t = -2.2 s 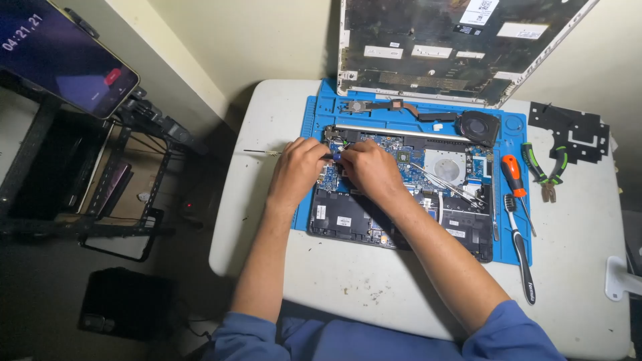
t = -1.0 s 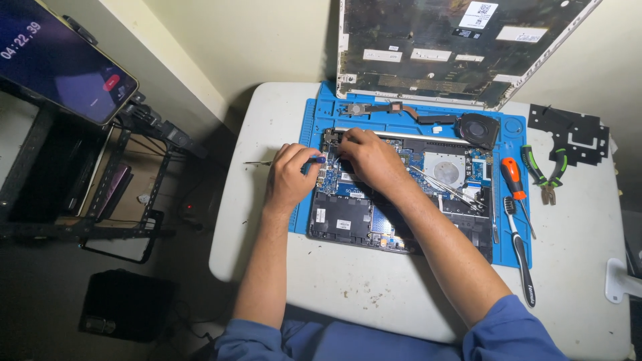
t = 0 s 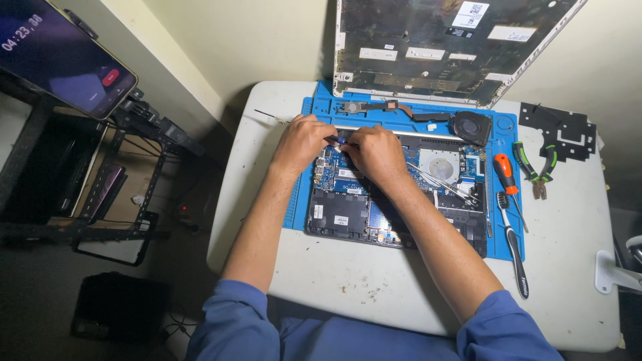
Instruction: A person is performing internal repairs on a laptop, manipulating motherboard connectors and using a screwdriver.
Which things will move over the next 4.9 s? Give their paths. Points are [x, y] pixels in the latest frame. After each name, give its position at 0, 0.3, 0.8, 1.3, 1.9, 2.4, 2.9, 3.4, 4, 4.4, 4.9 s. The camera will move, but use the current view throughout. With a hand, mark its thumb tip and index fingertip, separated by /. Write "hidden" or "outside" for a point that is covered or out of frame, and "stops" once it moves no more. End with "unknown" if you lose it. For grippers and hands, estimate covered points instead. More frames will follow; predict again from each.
precision screwdriver with blue cap: [297, 126] [300, 127] [302, 127] [302, 132] [292, 144] [286, 150] [272, 137] [292, 135] [296, 132] [296, 132] [302, 128]
left hand: [328, 141]/[337, 134] [331, 140]/[341, 133] [327, 142]/[341, 135] [327, 143]/[335, 139] [311, 137]/[320, 131] [295, 132]/[309, 132] [259, 130]/[275, 135] [284, 123]/[294, 135] [291, 120]/[299, 131] [289, 121]/[298, 133] [298, 114]/[304, 128]
right hand: [350, 149]/[353, 147] [350, 149]/[353, 147] [351, 150]/[353, 147] [353, 149]/[354, 146] [335, 143]/[335, 137] [336, 135]/[335, 134] [342, 132]/[340, 129] [340, 144]/[336, 140] stops

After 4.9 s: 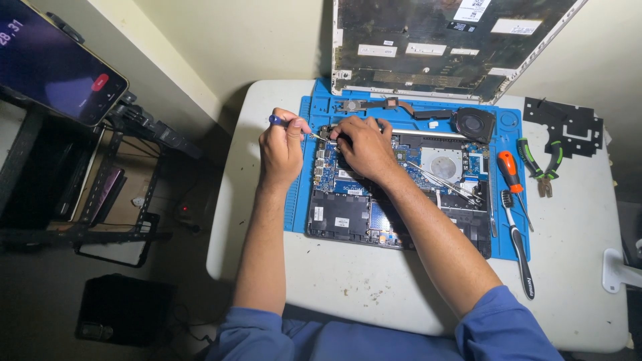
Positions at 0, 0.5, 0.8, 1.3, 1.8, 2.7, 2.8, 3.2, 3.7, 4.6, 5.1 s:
precision screwdriver with blue cap: [300, 129] [324, 105] [327, 102] [325, 101] [322, 110] [325, 142] [334, 146] [365, 159] [393, 174] [386, 167] [392, 173]
left hand: [295, 115]/[301, 129] [334, 108]/[326, 106] [344, 103]/[303, 64] [334, 89]/[326, 62] [327, 97]/[317, 73] [308, 135]/[276, 121] [318, 138]/[288, 124] [350, 149]/[321, 130] [389, 168]/[366, 143] [380, 163]/[354, 135] [387, 170]/[363, 146]
right hand: [340, 143]/[337, 138] [341, 146]/[336, 140] [366, 170]/[365, 148] [451, 183]/[456, 170] [448, 194]/[452, 184] [445, 185]/[449, 181] [444, 184]/[447, 179] [422, 187]/[421, 182] [420, 189]/[420, 179] [420, 191]/[423, 185] [421, 188]/[423, 187]

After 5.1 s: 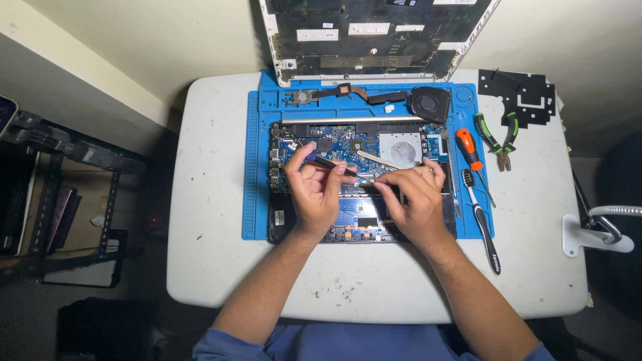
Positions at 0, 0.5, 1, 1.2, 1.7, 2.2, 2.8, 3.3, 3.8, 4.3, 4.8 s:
left hand: [339, 167]/[310, 145] [339, 170]/[307, 149] [345, 174]/[315, 152] [333, 169]/[303, 147] [334, 170]/[305, 148] [339, 173]/[317, 153] [341, 172]/[320, 156] [334, 167]/[311, 149] [338, 168]/[317, 152] [334, 165]/[312, 147] [331, 164]/[308, 148]

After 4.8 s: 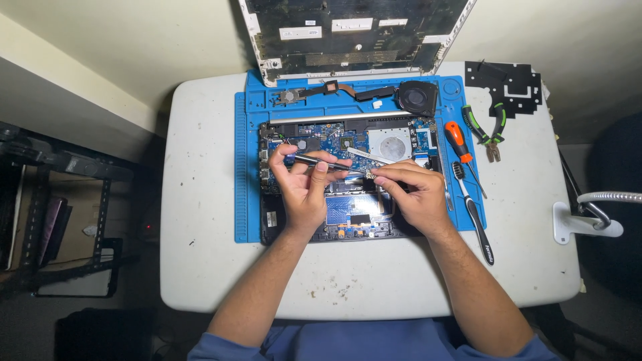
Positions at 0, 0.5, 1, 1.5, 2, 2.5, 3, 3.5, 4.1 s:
precision screwdriver with blue cap: [331, 164] [334, 170] [332, 166] [334, 167] [332, 166] [332, 166] [333, 166] [218, 142] [227, 159]
left hand: [319, 163]/[295, 148] [335, 169]/[309, 156] [326, 165]/[302, 150] [328, 164]/[304, 151] [320, 162]/[296, 149] [322, 164]/[297, 151] [324, 163]/[299, 150] [201, 142]/[160, 129] [213, 153]/[196, 134]

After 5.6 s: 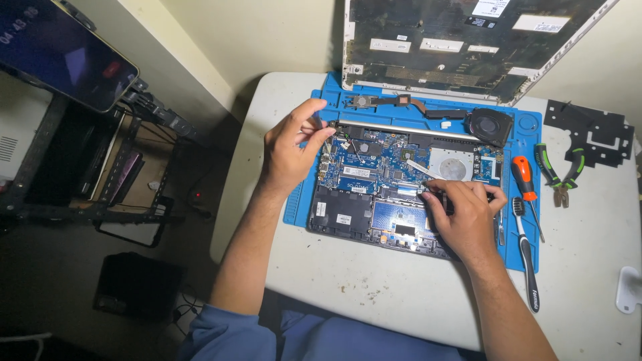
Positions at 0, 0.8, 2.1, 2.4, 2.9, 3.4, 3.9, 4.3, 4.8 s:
precision screwdriver with blue cap: [325, 135] [330, 134] [328, 133] [327, 130] [331, 134] [329, 136] [309, 135] [358, 169] [367, 175]
left hand: [327, 129]/[321, 99] [337, 132]/[345, 101] [330, 129]/[335, 98] [332, 128]/[337, 94] [329, 130]/[346, 98] [331, 133]/[340, 103] [303, 128]/[269, 101] [344, 159]/[313, 142] [353, 166]/[323, 151]

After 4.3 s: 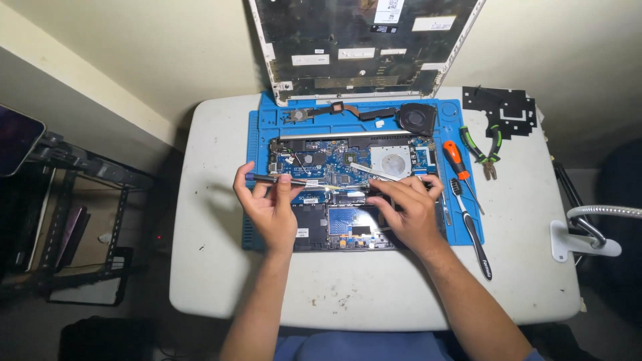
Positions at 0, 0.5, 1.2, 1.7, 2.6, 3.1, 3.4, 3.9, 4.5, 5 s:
precision screwdriver with blue cap: [299, 183] [311, 187] [327, 194] [323, 195] [326, 202] [325, 203] [327, 203] [326, 203] [327, 203] [312, 193]
left hand: [282, 176]/[250, 165] [294, 181]/[263, 171] [322, 196]/[296, 178] [319, 197]/[291, 182] [322, 203]/[301, 201] [320, 204]/[298, 202] [322, 204]/[299, 203] [322, 202]/[299, 199] [322, 202]/[301, 199] [300, 193]/[276, 187]
right hand: [368, 197]/[370, 183] [375, 190]/[372, 189] [366, 197]/[363, 195] [363, 199]/[365, 196] [363, 207]/[370, 202] [370, 211]/[364, 210] [373, 213]/[367, 211] [369, 212]/[364, 209] [366, 206]/[362, 207] [376, 192]/[366, 190]

